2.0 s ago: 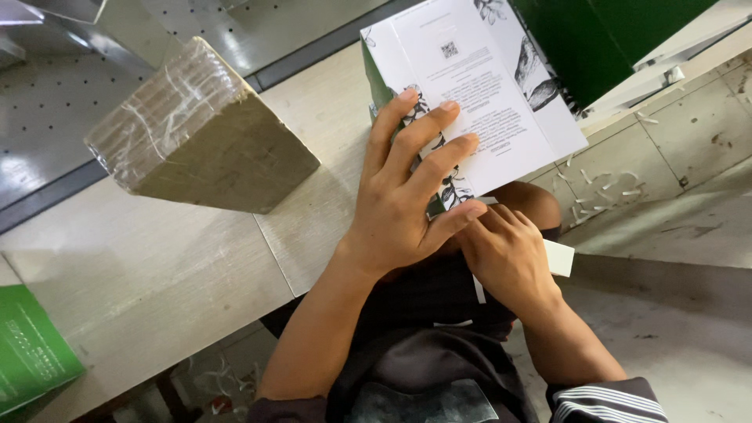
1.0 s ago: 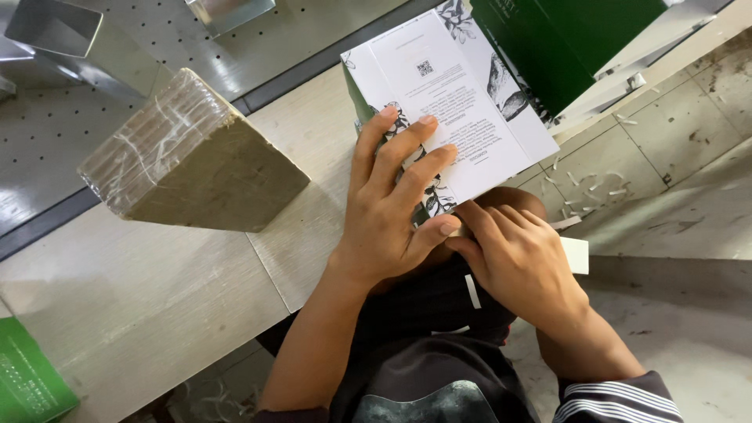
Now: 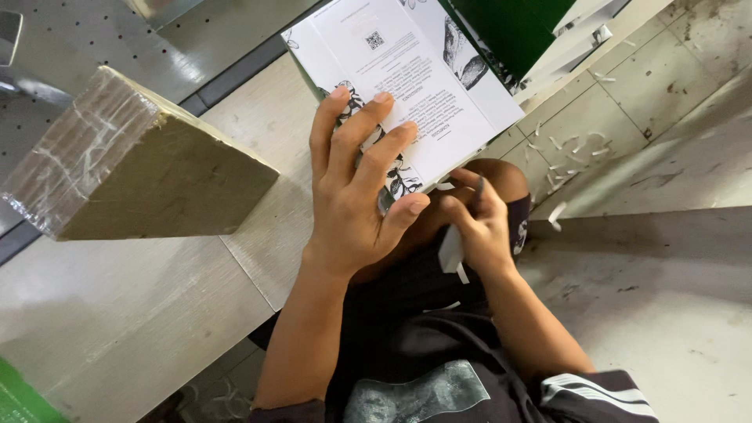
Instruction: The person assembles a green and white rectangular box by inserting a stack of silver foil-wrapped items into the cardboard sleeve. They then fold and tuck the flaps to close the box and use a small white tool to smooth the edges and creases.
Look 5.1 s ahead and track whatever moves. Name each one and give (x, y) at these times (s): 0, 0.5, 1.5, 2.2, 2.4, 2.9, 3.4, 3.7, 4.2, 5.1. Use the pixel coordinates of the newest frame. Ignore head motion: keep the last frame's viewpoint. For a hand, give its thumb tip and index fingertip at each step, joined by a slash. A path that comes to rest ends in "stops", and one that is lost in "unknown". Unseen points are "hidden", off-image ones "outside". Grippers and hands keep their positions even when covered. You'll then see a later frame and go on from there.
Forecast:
green and white printed box: (402, 92) (402, 92) (383, 65) outside outside outside outside outside outside hidden
green and white printed box: hidden hidden (421, 158) (458, 68) (458, 41) stops
green and white printed box: hidden hidden (421, 175) (427, 97) (433, 74) stops
tape-wrapped cardboard block: (135, 162) (135, 162) (135, 162) (135, 162) (135, 162) (176, 144) (271, 122) stops
small flat white tool: (455, 241) (604, 125) hidden (602, 18) (602, 18) hidden hidden hidden hidden hidden
silver foil sleeve: (165, 9) (165, 9) (165, 9) (165, 9) (165, 9) (165, 9) (165, 9) outside (217, 88) (193, 107)
silver foil sleeve: hidden hidden hidden hidden hidden (18, 55) (18, 55) (18, 55) outside (66, 127)
left hand: (423, 207)/(413, 134) (430, 208)/(414, 144) (390, 173)/(373, 141) (450, 102)/(405, 90) (403, 185)/(361, 153) (241, 217)/(182, 191) (205, 141)/(191, 101) (176, 23)/outside (37, 85)/outside outside/(1, 155)
right hand: (448, 204)/(455, 180) (655, 64)/(692, 39) (573, 21)/outside (645, 91)/(662, 74) (537, 216)/(530, 177) (355, 224)/(327, 151) (263, 52)/(259, 31) (272, 67)/(265, 29) (266, 65)/(261, 39) (266, 67)/(250, 53)

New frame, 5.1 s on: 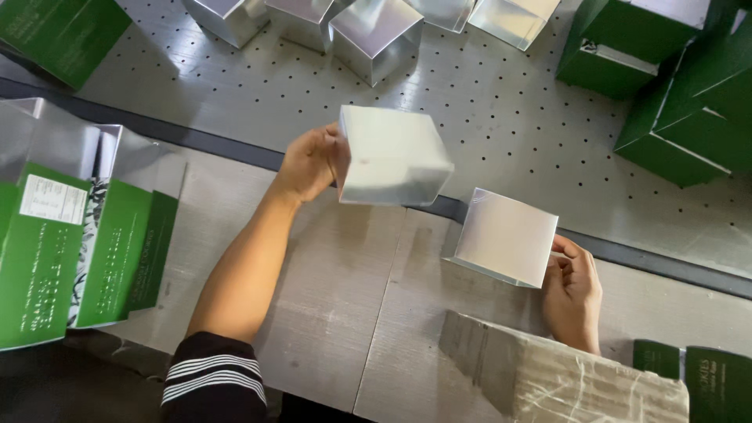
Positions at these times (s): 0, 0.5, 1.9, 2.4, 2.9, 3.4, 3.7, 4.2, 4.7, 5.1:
silver foil sleeve: (391, 155) (540, 212) stops
silver foil sleeve: (303, 20) (303, 20) (304, 2) (319, 103) (403, 202) stops
silver foil sleeve: hidden hidden hidden hidden hidden outside outside outside (380, 68) (453, 164)
left hand: (334, 150)/(351, 148) (437, 188)/(461, 200) (335, 71)/(319, 30) (280, 110)/(267, 87) (356, 244)/(365, 235) (348, 30)/outside (307, 20)/(309, 2) (327, 30)/(318, 26) (281, 81)/(295, 28) (438, 248)/(412, 184)
right hand: (555, 265)/(555, 246) (553, 271)/(559, 253) (556, 269)/(552, 277) (552, 266)/(551, 262) (549, 271)/(551, 264) (560, 272)/(562, 290) (562, 271)/(561, 285) (558, 269)/(551, 268) stops

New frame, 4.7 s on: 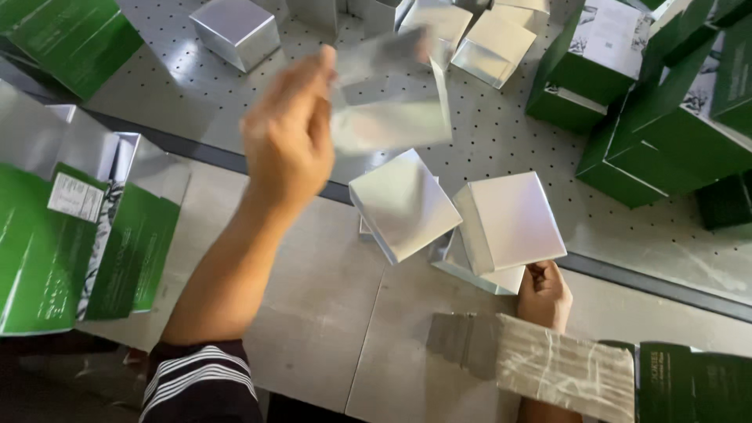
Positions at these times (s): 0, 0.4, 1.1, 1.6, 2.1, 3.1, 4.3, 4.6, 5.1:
green and white printed box: hidden hidden hidden hidden outside outside outside (505, 422) outside
tape-wrapped cardboard block: (543, 362) (543, 362) (543, 362) (543, 362) (543, 362) (544, 380) outside stops
silver foil sleeve: (388, 94) (444, 178) (442, 188) stops
silver foil sleeve: (235, 33) (235, 33) (237, 31) (299, 51) (445, 140) (424, 181) (424, 181) (424, 181) (387, 191)
left hand: (309, 100)/(328, 59) (434, 244)/(414, 189) (282, 72)/(258, 57) (306, 91)/(291, 49) (477, 255)/(507, 214) outside/(457, 337) outside/(461, 397) (389, 363)/(354, 306) (357, 282)/(359, 278)
right hand: (525, 273)/(525, 270) (527, 279)/(529, 276) (539, 279)/(544, 318) (536, 272)/(532, 291) (535, 281)/(548, 294) outside outside outside outside

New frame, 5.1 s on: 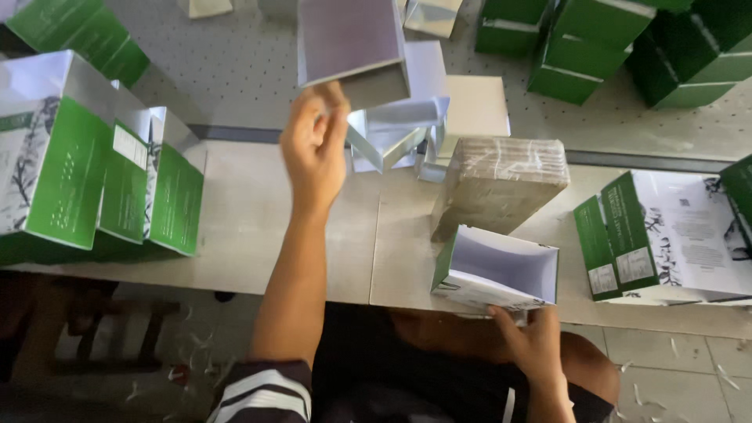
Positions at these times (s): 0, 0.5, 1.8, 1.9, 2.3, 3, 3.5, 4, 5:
silver foil sleeve: (351, 49) (512, 153) (596, 208) (594, 213) (573, 236) (549, 252) (524, 271) (526, 294) (526, 250)
left hand: (344, 115)/(346, 116) (408, 184)/(421, 189) (529, 316)/(496, 192) (514, 282)/(471, 171) (496, 275)/(485, 180) (484, 282)/(452, 236) (463, 272)/(439, 265) (482, 287)/(437, 274) (481, 282)/(443, 262)
right hand: (494, 312)/(509, 288) (545, 350)/(591, 280) (505, 343)/(539, 316) (565, 341)/(574, 321) (559, 316)/(571, 295) (544, 297)/(589, 231) (531, 299)/(563, 239) (519, 322)/(567, 267) (507, 307)/(548, 242)

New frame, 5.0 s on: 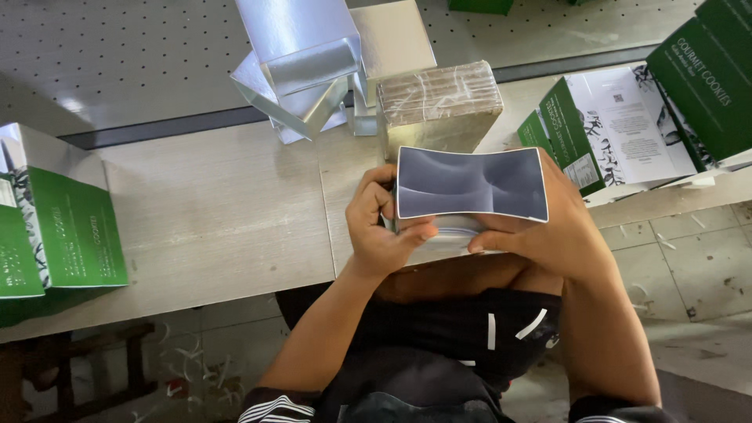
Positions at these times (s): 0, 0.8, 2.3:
green and white printed box: (452, 233) (670, 230) (482, 161)
silver foil sleeve: (472, 188) (536, 187) (463, 227)
left hand: (432, 236)/(391, 224) (526, 292)/(468, 290) (432, 233)/(399, 157)
right hand: (465, 252)/(493, 173) (570, 278)/(543, 248) (479, 228)/(486, 186)

